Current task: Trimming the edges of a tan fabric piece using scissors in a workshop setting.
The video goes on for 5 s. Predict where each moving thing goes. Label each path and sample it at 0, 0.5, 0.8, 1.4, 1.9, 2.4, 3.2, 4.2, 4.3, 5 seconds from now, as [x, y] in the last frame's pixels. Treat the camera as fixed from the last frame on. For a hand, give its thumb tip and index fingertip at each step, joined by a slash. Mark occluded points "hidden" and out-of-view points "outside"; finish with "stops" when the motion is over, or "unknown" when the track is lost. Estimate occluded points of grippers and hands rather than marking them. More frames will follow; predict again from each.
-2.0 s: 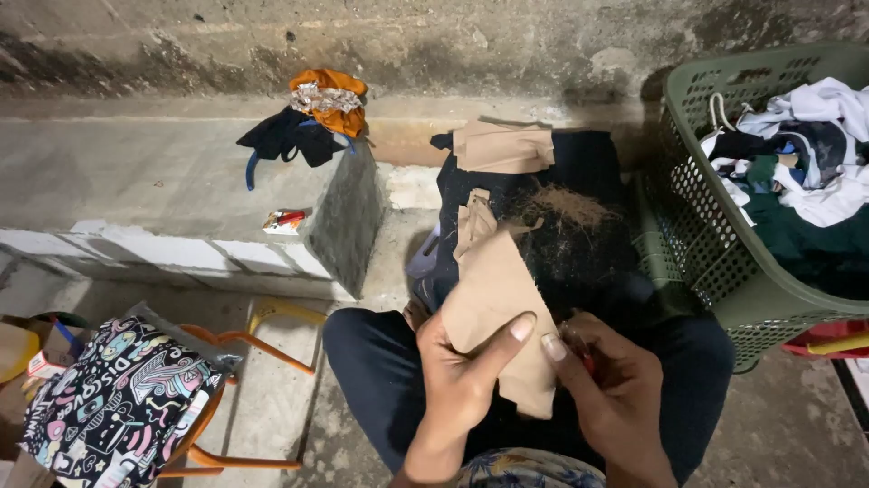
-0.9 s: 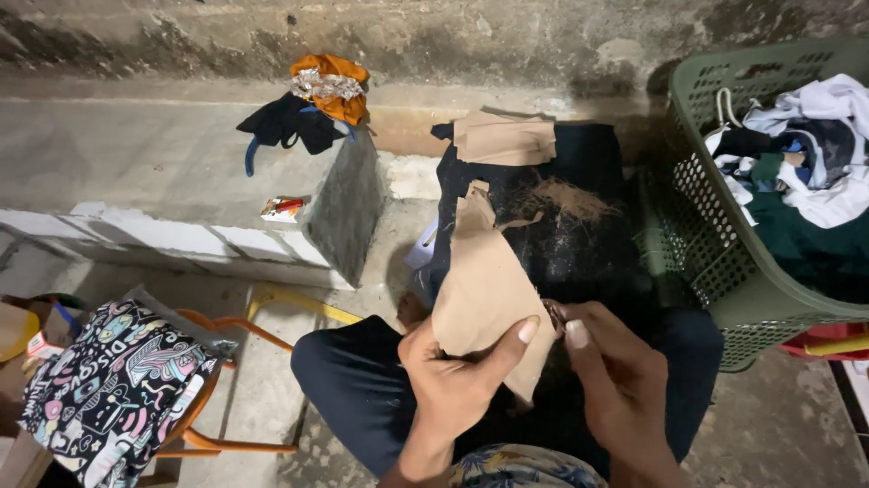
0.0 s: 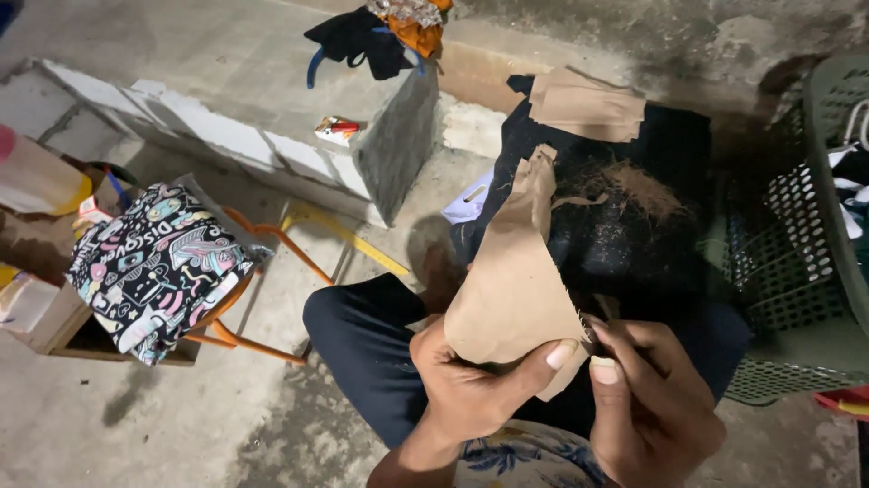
tan fabric piece: [516, 304] [513, 307] [515, 307] [521, 308] [525, 310] [536, 311] [543, 308] stops
small red thread snips: [592, 338] [591, 340] [595, 338] [601, 339] [605, 343] [612, 344] stops
left hand: [560, 346]/[495, 360] [556, 348]/[493, 366] [561, 348]/[499, 368] [567, 348]/[494, 377] [568, 351]/[506, 368] [579, 352]/[504, 374] [587, 350]/[518, 376] [585, 347]/[518, 377] [588, 347]/[524, 369] [589, 346]/[532, 364]
right hand: [601, 355]/[597, 323] [601, 355]/[597, 325] [607, 356]/[602, 322] [611, 358]/[602, 327] [610, 362]/[606, 331] [619, 370]/[615, 339] [622, 372]/[625, 337] stops

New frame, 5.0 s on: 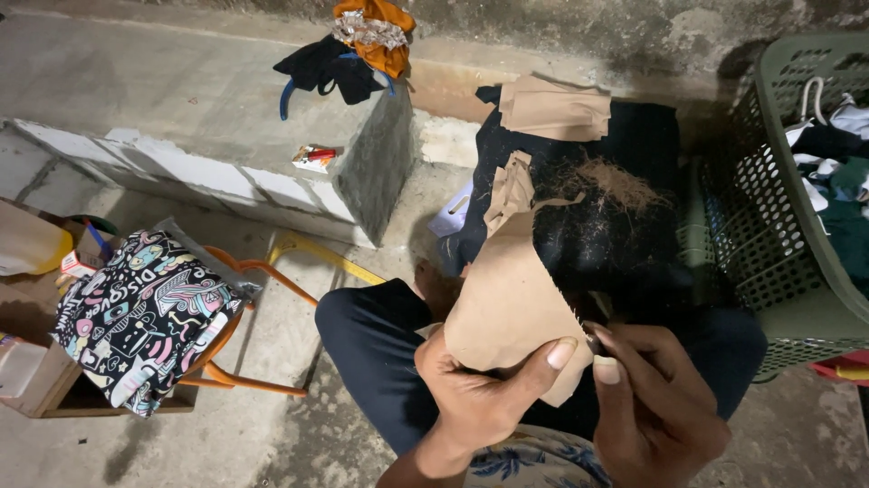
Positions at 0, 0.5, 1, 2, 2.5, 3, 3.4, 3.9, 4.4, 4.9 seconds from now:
tan fabric piece: [515, 308] [515, 308] [518, 308] [523, 307] [526, 308] [532, 308] [532, 307] [536, 303] stops
left hand: [560, 343]/[509, 366] [567, 348]/[509, 362] [568, 351]/[505, 367] [573, 347]/[518, 352] [575, 350]/[515, 362] [579, 354]/[530, 357] [577, 352]/[522, 373] [582, 340]/[531, 366] [573, 340]/[546, 329] [586, 343]/[547, 343]

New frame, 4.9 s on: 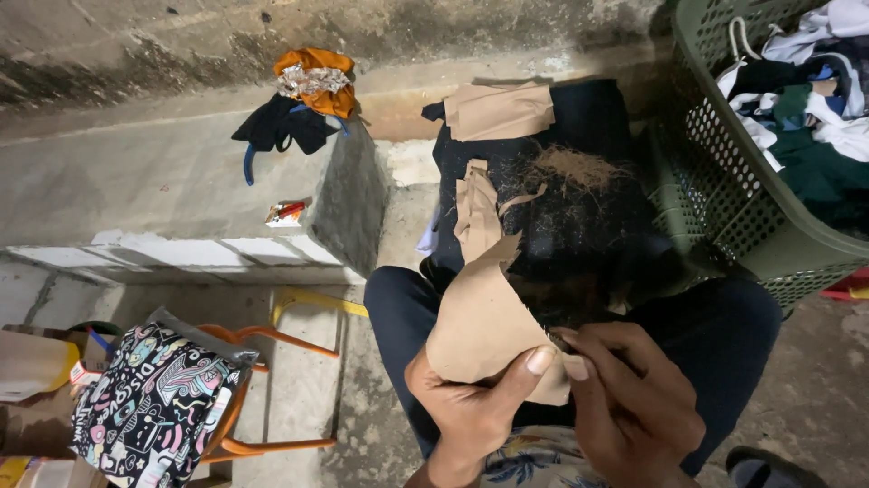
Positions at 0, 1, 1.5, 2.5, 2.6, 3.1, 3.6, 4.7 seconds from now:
left hand: [534, 350]/[504, 356] [528, 349]/[505, 338] [520, 339]/[503, 374] [533, 345]/[495, 344] [534, 346]/[494, 350] [535, 348]/[501, 337] [535, 349]/[499, 336] [533, 341]/[478, 383]
right hand: [572, 363]/[571, 335] [574, 361]/[573, 327] [561, 342]/[557, 334] [583, 347]/[572, 310] [578, 350]/[568, 315] [579, 348]/[566, 325] [585, 348]/[568, 319] [576, 346]/[559, 319]

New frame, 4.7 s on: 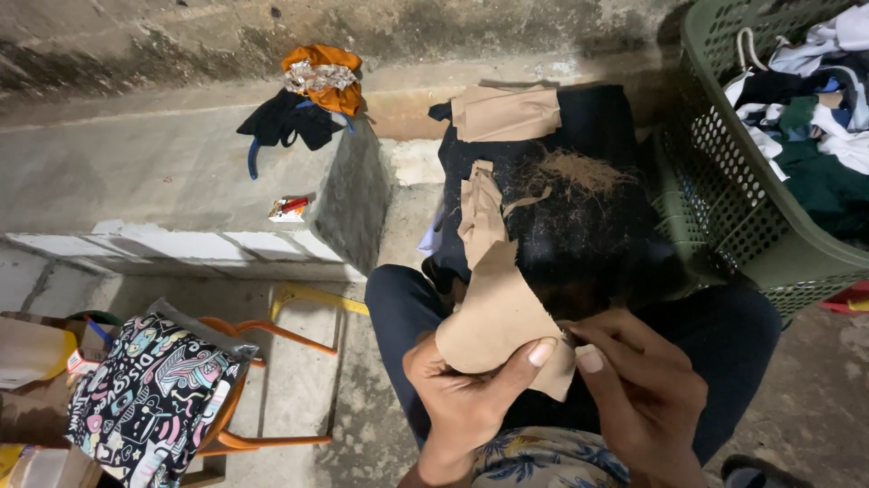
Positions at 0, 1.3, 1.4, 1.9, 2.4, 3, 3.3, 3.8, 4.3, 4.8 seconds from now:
small red thread snips: [573, 336] [573, 336] [573, 337] [575, 341] [578, 336] [601, 358] [575, 337] stops
left hand: [539, 340]/[483, 381] [536, 342]/[510, 355] [540, 343]/[496, 380] [543, 344]/[501, 374] [541, 343]/[519, 337] [533, 337]/[478, 380] [538, 339]/[496, 372] [542, 342]/[507, 356] [545, 339]/[506, 364] [540, 343]/[516, 330]
right hand: [580, 347]/[564, 319] [583, 346]/[570, 315] [587, 350]/[573, 319] [585, 347]/[567, 327] [594, 352]/[579, 320] [581, 368]/[571, 322] [587, 352]/[578, 316] [584, 349]/[583, 320] [595, 351]/[588, 325] [592, 357]/[585, 324]

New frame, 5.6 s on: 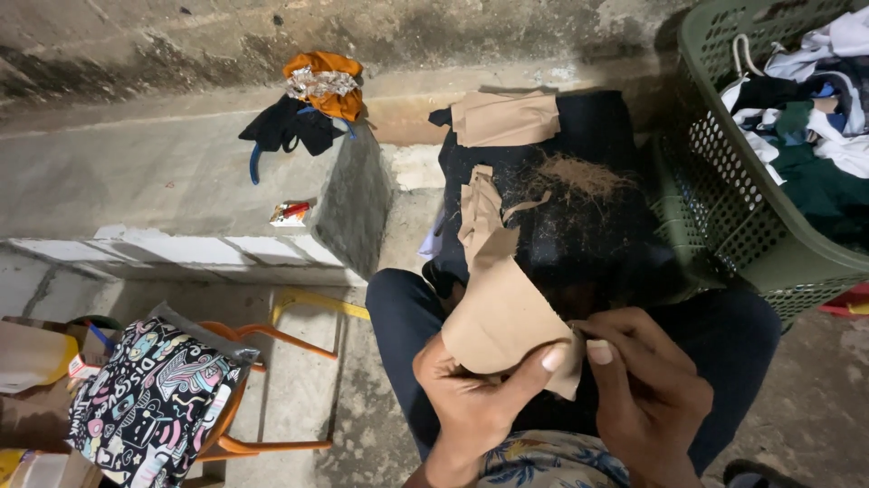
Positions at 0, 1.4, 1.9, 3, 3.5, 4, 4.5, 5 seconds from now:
left hand: [548, 348]/[517, 363] [551, 348]/[517, 346] [547, 343]/[523, 346] [544, 349]/[523, 354] [545, 350]/[509, 383] [547, 352]/[528, 348] [551, 353]/[529, 359] [551, 351]/[523, 366]

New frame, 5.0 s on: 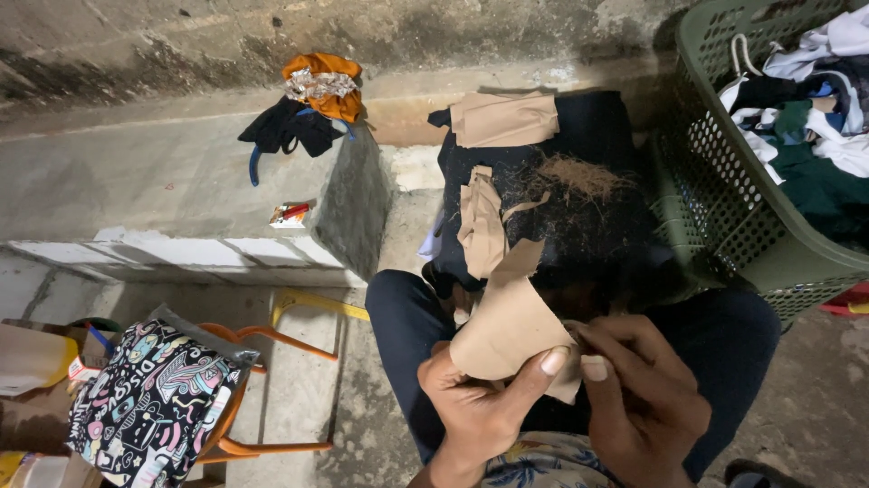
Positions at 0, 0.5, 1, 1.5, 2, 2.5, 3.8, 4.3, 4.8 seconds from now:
left hand: [552, 350]/[524, 366] [555, 353]/[518, 383] [557, 353]/[516, 386] [562, 352]/[519, 387] [566, 356]/[529, 383] [547, 346]/[529, 354] [547, 354]/[495, 397] stops
right hand: [587, 359]/[585, 325] [588, 353]/[580, 327] [590, 358]/[584, 330] [590, 350]/[580, 319] [592, 351]/[584, 324] [569, 350]/[572, 318] [588, 360]/[577, 331] [583, 367]/[579, 336] [581, 353]/[574, 333]

